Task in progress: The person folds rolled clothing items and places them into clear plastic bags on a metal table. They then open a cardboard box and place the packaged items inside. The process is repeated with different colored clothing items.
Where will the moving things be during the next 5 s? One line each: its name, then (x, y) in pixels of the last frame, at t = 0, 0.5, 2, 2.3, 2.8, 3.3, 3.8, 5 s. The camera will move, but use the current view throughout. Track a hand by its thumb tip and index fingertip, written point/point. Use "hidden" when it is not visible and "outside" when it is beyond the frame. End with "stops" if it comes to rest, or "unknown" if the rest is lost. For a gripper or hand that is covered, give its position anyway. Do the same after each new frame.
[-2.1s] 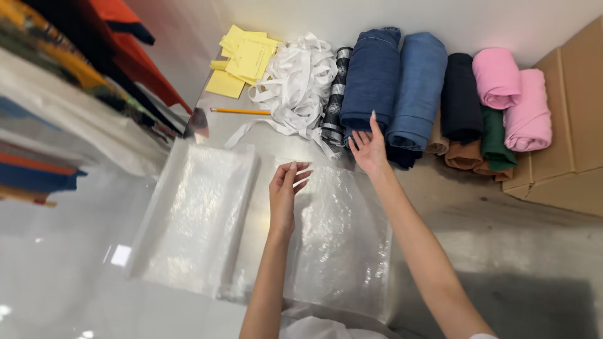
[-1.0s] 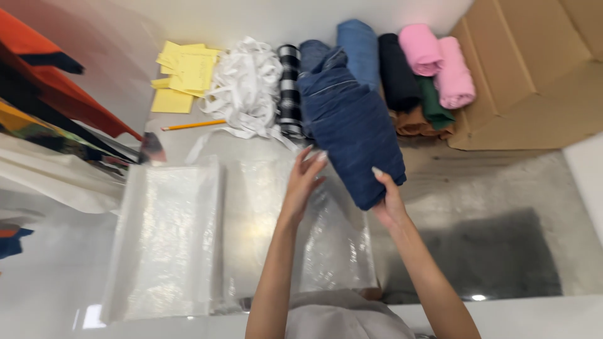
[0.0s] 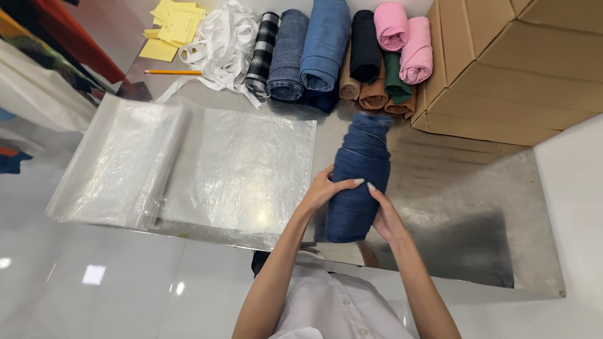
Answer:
rolled dark blue jeans: (359, 179) (354, 186) (358, 182) (360, 196) (367, 207) (344, 199) (326, 189) (296, 216)
clear plastic bag: (253, 171) (253, 171) (248, 178) (250, 180) (253, 180) (273, 191) (299, 193) (294, 207)
left hand: (365, 182)/(350, 166) (322, 165)/(325, 171) (305, 188)/(302, 190) (310, 188)/(306, 194) (306, 175)/(301, 185) (346, 193)/(339, 198) (374, 214)/(365, 220) (275, 250)/(272, 253)
right hand: (369, 184)/(365, 180) (367, 183)/(356, 184) (350, 195)/(374, 170) (359, 189)/(368, 185) (355, 207)/(362, 191) (338, 186)/(341, 190) (340, 170)/(334, 178) (291, 202)/(290, 201)

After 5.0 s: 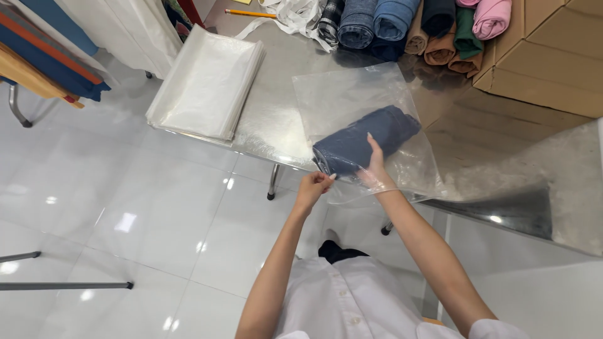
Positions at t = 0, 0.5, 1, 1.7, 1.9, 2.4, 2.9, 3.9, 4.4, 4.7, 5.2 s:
rolled dark blue jeans: (366, 140) (365, 133) (349, 112) (349, 106) (345, 93) (329, 74) (331, 71) (320, 83) (325, 89) (327, 88) (332, 89)
clear plastic bag: (363, 135) (363, 129) (360, 130) (365, 129) (365, 127) (361, 115) (364, 117) (341, 132) (331, 138) (329, 141) (336, 135)
left hand: (335, 177)/(330, 180) (331, 176)/(326, 181) (341, 188)/(335, 192) (326, 155)/(324, 161) (327, 155)/(325, 160) (327, 146)/(326, 154) (323, 147)/(323, 157) (305, 173)/(304, 177) (271, 172)/(277, 178) (270, 166)/(272, 176) (283, 122)/(281, 132)
right hand: (362, 129)/(357, 132) (360, 122)/(361, 134) (339, 103)/(341, 113) (340, 102)/(358, 112) (335, 89)/(340, 94) (318, 65)/(330, 81) (351, 110)/(348, 105) (423, 168)/(424, 169) (399, 189)/(397, 185) (385, 148)/(385, 146) (392, 136)/(392, 135)

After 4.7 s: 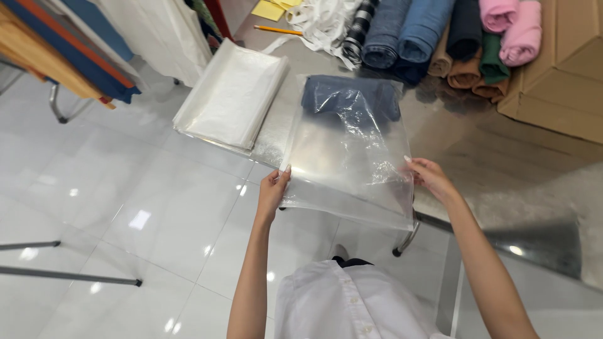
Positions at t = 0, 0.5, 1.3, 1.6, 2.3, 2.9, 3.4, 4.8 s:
rolled dark blue jeans: (351, 99) (359, 99) (402, 129) (407, 100) (392, 92) (390, 100) (386, 106) (406, 62)
clear plastic bag: (349, 151) (366, 142) (418, 111) (416, 95) (397, 101) (391, 110) (384, 118) (395, 91)
left hand: (288, 172)/(289, 181) (305, 129)/(301, 140) (329, 88)/(326, 94) (337, 68)/(336, 75) (324, 155)/(322, 152) (331, 131)/(331, 136) (320, 143)/(314, 145) (349, 156)/(359, 148)
right hand: (405, 162)/(405, 160) (413, 151)/(412, 150) (475, 98)/(472, 100) (486, 88)/(482, 91) (440, 157)/(434, 160) (426, 142)/(429, 144) (426, 158)/(426, 164) (396, 165)/(383, 153)

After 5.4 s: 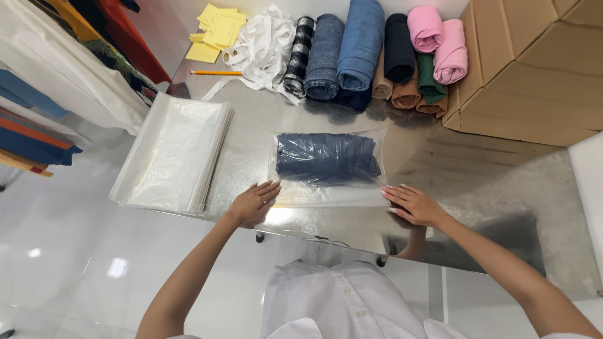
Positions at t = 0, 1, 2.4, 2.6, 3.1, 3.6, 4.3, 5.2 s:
brown cardboard box with hinged lid: hidden hidden hidden hidden outside outside hidden (488, 137)
left hand: (273, 203)/(282, 189) (268, 171)/(276, 176) (371, 57)/(373, 51) outside outside unknown
right hand: (392, 211)/(381, 194) (392, 176)/(377, 178) (529, 123)/(530, 116) outside outside outside outside (531, 243)/(517, 226)

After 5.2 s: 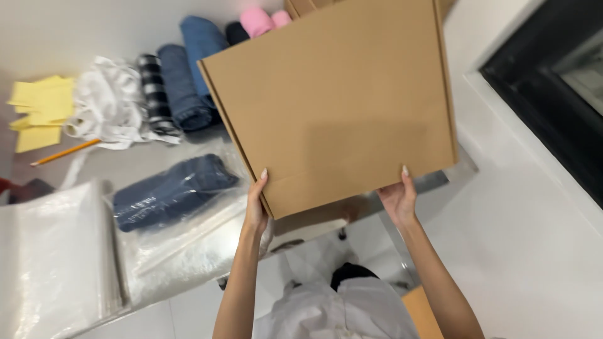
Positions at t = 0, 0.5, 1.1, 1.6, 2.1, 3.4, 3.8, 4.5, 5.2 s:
brown cardboard box with hinged lid: (334, 104) (357, 143) (356, 146) (365, 142) (363, 138) (344, 134) stops
left hand: (267, 166)/(264, 162) (320, 171)/(310, 174) (310, 178)/(304, 180) (309, 189)/(298, 184) (296, 172)/(296, 172) (297, 128)/(302, 145) (278, 264)/(299, 273) (176, 275)/(176, 272) (152, 236)/(158, 231)
right hand: (405, 169)/(393, 160) (421, 175)/(413, 184) (415, 168)/(405, 184) (440, 145)/(437, 151) (448, 129)/(451, 127) (436, 75)/(431, 73) (351, 166)/(345, 165) (260, 202)/(253, 204) (228, 191)/(226, 192)

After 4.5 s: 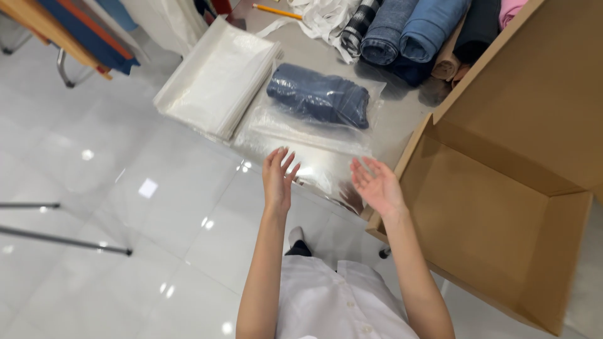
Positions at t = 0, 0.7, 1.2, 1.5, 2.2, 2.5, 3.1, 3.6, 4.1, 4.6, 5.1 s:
rolled dark blue jeans: (318, 96) (316, 97) (336, 103) (437, 135) (522, 169) (485, 189) (506, 189) (497, 185) (473, 177) (487, 167) (483, 161)
clear plastic bag: (316, 110) (314, 107) (339, 109) (437, 148) (520, 181) (481, 202) (504, 203) (493, 199) (467, 188) (484, 179) (475, 173)
left hand: (282, 150)/(280, 150) (275, 116)/(281, 117) (278, 89)/(298, 88) (370, 117)/(388, 112) (461, 153)/(467, 149) (422, 193)/(422, 196) (471, 177)/(421, 173) (459, 151)/(422, 158) (428, 156)/(419, 159) (451, 157)/(443, 136) (434, 168)/(434, 169)
right hand: (373, 160)/(365, 157) (348, 133)/(345, 132) (405, 115)/(400, 113) (522, 183)/(516, 177) (579, 211)/(578, 208) (518, 249)/(511, 245) (554, 254)/(533, 268) (546, 238)/(539, 231) (496, 229)/(495, 223) (516, 222)/(535, 234) (496, 208)/(483, 198)

